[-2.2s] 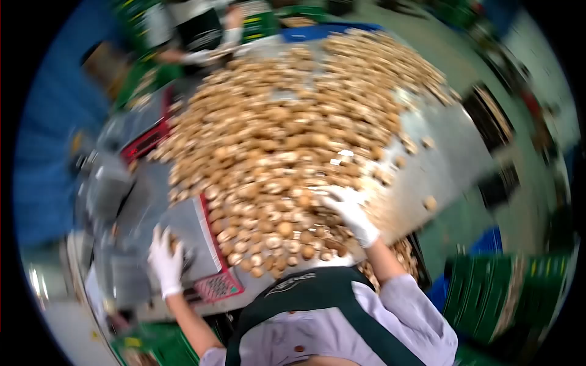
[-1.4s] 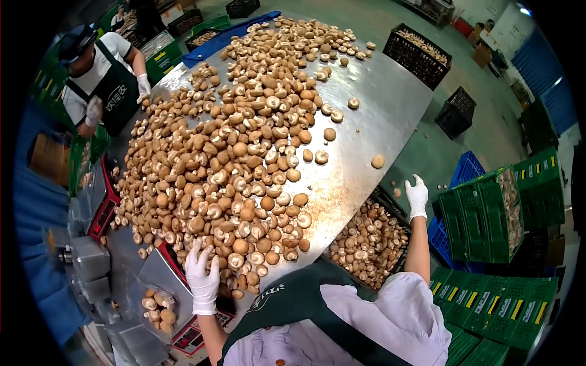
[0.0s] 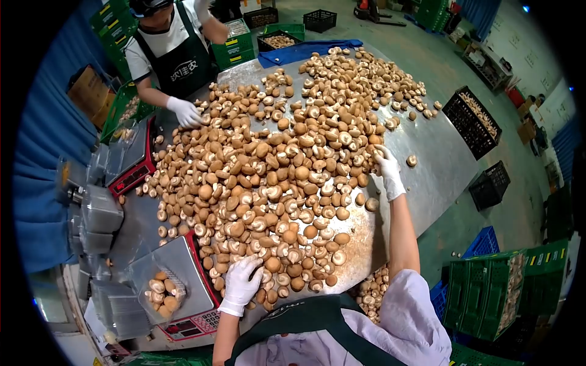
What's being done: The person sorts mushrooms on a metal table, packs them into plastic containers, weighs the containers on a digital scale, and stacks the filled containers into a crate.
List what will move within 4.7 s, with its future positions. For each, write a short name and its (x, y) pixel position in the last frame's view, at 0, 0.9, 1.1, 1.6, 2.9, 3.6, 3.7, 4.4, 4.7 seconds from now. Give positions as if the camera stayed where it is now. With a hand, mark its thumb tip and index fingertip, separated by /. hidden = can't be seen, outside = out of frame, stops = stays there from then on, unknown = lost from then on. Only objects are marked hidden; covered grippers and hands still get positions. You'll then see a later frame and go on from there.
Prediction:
handful of brown mushrooms: hidden hidden hidden (265, 270) (284, 267) (287, 269) (283, 267) (258, 262) (246, 262)
brown mushroom: hidden hidden hidden (349, 164) (357, 221) hidden hidden hidden hidden
left hand: (261, 270)/(259, 261) (265, 271)/(263, 263) (267, 271)/(264, 263) (271, 272)/(269, 264) (272, 253)/(291, 244) (287, 262)/(290, 246) (282, 262)/(285, 246) (250, 262)/(252, 238) (238, 256)/(228, 234)
right hand: (375, 154)/(375, 146) (351, 175)/(358, 162) (349, 174)/(355, 162) (339, 175)/(350, 155) (367, 220)/(357, 222) (416, 229)/(419, 227) (409, 221)/(412, 219) (343, 174)/(337, 170) (300, 182)/(307, 162)

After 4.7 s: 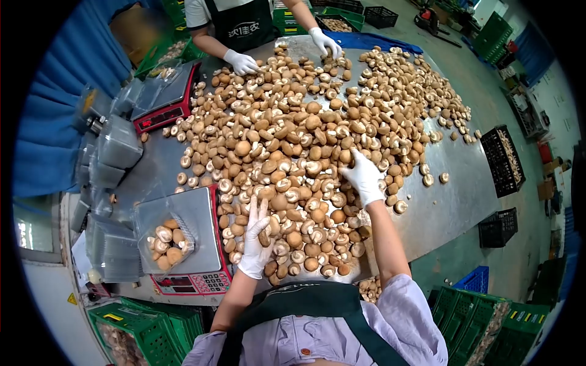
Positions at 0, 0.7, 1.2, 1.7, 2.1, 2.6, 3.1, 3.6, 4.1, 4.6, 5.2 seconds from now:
handful of brown mushrooms: (269, 230) (282, 235) (294, 239) (289, 233) (283, 231) (159, 242) (161, 241) (161, 241) hidden hidden hidden
left hand: (268, 221)/(259, 196) (279, 230)/(284, 210) (298, 235)/(306, 217) (286, 218)/(303, 215) (265, 219)/(280, 219) (165, 251)/(152, 234) (134, 259)/(123, 248) (114, 261)/(114, 254) (124, 221)/(130, 213) (137, 264)/(128, 253) (160, 276)/(158, 272)
right hand: (343, 165)/(354, 147) (342, 170)/(355, 146) (340, 174)/(343, 152) (317, 196)/(310, 189) (293, 223)/(287, 204) (280, 234)/(277, 219) (249, 244)/(246, 232) (213, 230)/(214, 220) (197, 226)/(195, 218) (188, 235)/(190, 220) (198, 246)/(198, 240)

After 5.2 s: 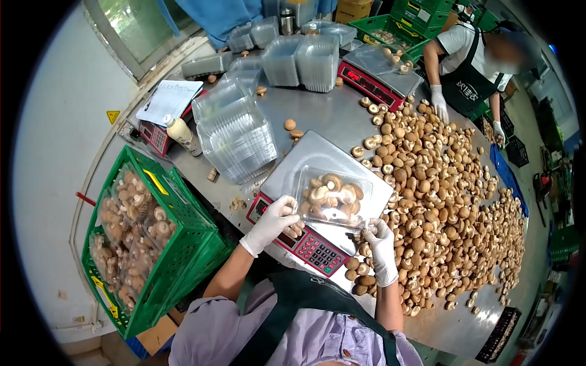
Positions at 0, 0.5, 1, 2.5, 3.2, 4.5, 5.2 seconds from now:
clear plastic clamshell container: (333, 199) (330, 245) (320, 225) (102, 234) (102, 229) (104, 239) hidden
left hand: (298, 217)/(297, 210) (305, 218)/(303, 208) (289, 256)/(299, 225) (102, 230)/(92, 223) (100, 265)/(103, 264) (112, 254)/(101, 236) (211, 164)/(211, 147)
right hand: (364, 228)/(367, 224) (380, 234)/(380, 234) (327, 256)/(332, 240) (298, 261)/(297, 258) (312, 258)/(311, 257) (312, 256)/(312, 254) (334, 263)/(334, 258)

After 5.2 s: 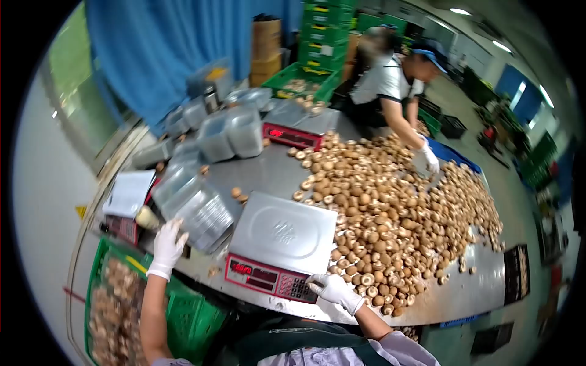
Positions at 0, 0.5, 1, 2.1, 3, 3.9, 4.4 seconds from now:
clear plastic clamshell container: hidden hidden (185, 215) (271, 232) stops
left hand: (183, 236)/(179, 222) (182, 220)/(181, 217) (180, 215)/(182, 210) (324, 265)/(330, 248) (368, 251)/(371, 236) (363, 267)/(356, 248) (373, 269)/(374, 261)
right hand: (310, 285)/(309, 282) (350, 293)/(350, 291) (372, 299)/(369, 297) (405, 277)/(405, 272) (405, 250)/(403, 242) (414, 266)/(417, 262) (385, 261)/(386, 256)

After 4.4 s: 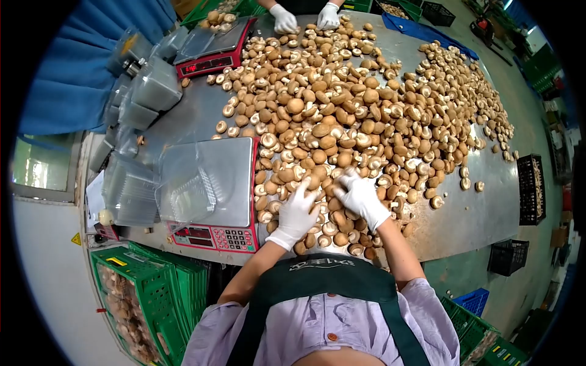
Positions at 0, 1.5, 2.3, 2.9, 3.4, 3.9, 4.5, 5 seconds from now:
handful of brown mushrooms: (309, 194) (310, 216) (312, 218) (316, 212) (173, 190) (178, 195) (182, 201) (182, 201)
brown mushroom: hidden hidden (359, 147) (353, 169) (393, 183) (473, 266) hidden hidden
left hand: (317, 204)/(317, 192) (311, 195)/(329, 192) (294, 193)/(326, 196) (302, 191)/(327, 188) (176, 185)/(172, 177) (211, 163)/(204, 155) (255, 176)/(252, 168) (294, 191)/(290, 182)
right hand: (336, 190)/(340, 180) (352, 188)/(351, 171) (358, 148)/(360, 142) (361, 170)/(357, 162) (394, 183)/(393, 177) (475, 263)/(476, 260) (469, 245)/(472, 242) (339, 151)/(338, 140)

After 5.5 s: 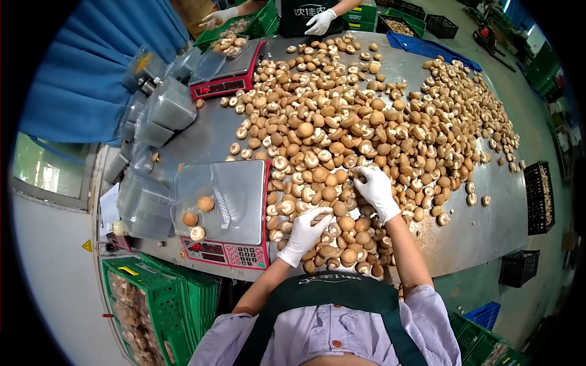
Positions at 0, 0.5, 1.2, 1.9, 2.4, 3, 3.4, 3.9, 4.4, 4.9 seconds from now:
handful of brown mushrooms: hidden (307, 221) (312, 249) (312, 243) (285, 254) (224, 226) (205, 214) (209, 201) stops
brown mushroom: hidden hidden hidden hidden hidden hidden hidden hidden (277, 288) (214, 259)
left hand: (330, 218)/(328, 210) (299, 204)/(307, 197) (312, 240)/(326, 223) (293, 221)/(324, 226) (263, 235)/(291, 232) (196, 220)/(220, 206) (194, 210)/(190, 202) (234, 281)/(231, 278) (267, 280)/(275, 275) (209, 257)/(213, 252)
right hand: (354, 179)/(357, 170) (339, 185)/(339, 168) (331, 230)/(332, 208) (320, 229)/(313, 203) (306, 222)/(303, 205) (346, 219)/(343, 206) (363, 222)/(361, 211) (374, 236)/(372, 228) (361, 228)/(359, 219) (362, 227)/(360, 219)

